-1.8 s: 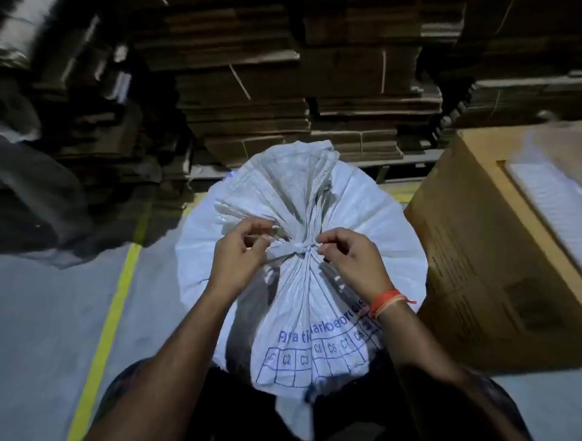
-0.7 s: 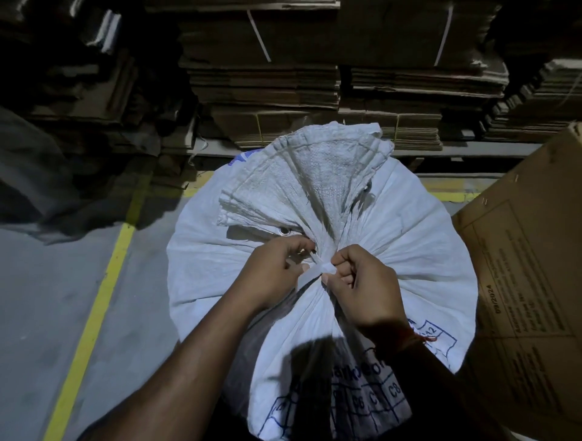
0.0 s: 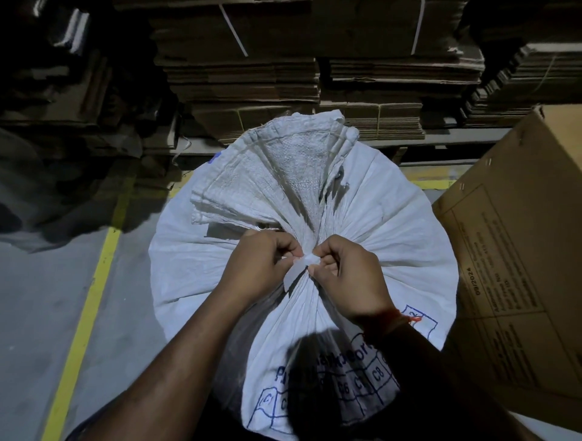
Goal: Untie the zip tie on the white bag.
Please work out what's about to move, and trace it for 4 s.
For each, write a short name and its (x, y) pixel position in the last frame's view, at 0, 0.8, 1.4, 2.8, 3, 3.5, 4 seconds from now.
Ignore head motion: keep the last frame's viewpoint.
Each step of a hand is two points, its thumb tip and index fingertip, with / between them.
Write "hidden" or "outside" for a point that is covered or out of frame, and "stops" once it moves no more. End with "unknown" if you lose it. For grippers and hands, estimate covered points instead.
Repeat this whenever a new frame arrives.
left hand: (294, 257)/(300, 260) (289, 257)/(304, 260) (294, 260)/(299, 261) (283, 261)/(287, 260) (286, 261)/(291, 262) (291, 259)/(296, 261) (294, 260)/(299, 261)

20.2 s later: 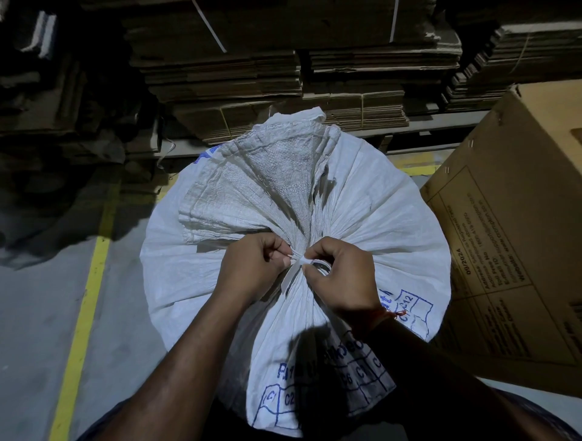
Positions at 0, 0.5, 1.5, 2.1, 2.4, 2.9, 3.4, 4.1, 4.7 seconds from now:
left hand: (287, 261)/(289, 257) (288, 260)/(290, 259) (294, 269)/(292, 262) (293, 268)/(292, 263) (293, 265)/(295, 261) (315, 268)/(297, 259) (309, 267)/(296, 264) stops
right hand: (308, 264)/(308, 259) (308, 264)/(308, 259) (319, 274)/(322, 277) (327, 285)/(328, 287) (317, 269)/(340, 282) (327, 265)/(331, 273) (323, 264)/(329, 271) (315, 274)/(326, 275) (320, 271)/(332, 278)

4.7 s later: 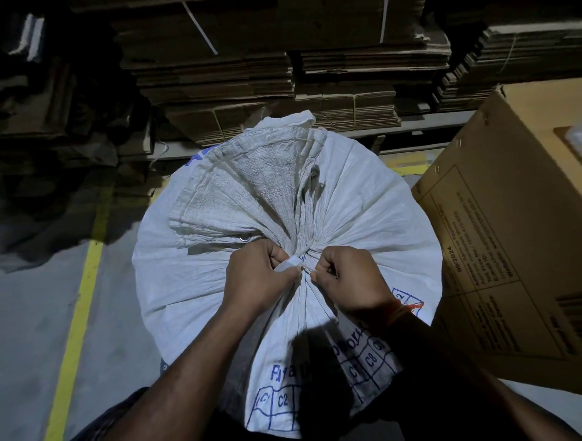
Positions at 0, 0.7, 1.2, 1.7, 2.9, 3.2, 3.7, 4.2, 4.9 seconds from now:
white plastic zip tie: (297, 262) (295, 261) (296, 263) (296, 263) (294, 264) (294, 267) (302, 273) (322, 272) (357, 290)
left hand: (301, 267)/(288, 267) (299, 267)/(286, 266) (300, 268)/(287, 267) (298, 268)/(285, 267) (301, 272)/(290, 264) (283, 249)/(281, 263) (280, 251)/(277, 258) (276, 249)/(274, 253) (260, 281)/(261, 280)
right hand: (312, 271)/(324, 277) (313, 280)/(322, 280) (307, 274)/(317, 279) (321, 277)/(330, 284) (300, 243)/(303, 258) (302, 246)/(303, 259) (309, 251)/(310, 263) (326, 253)/(335, 267) (345, 270)/(353, 285)

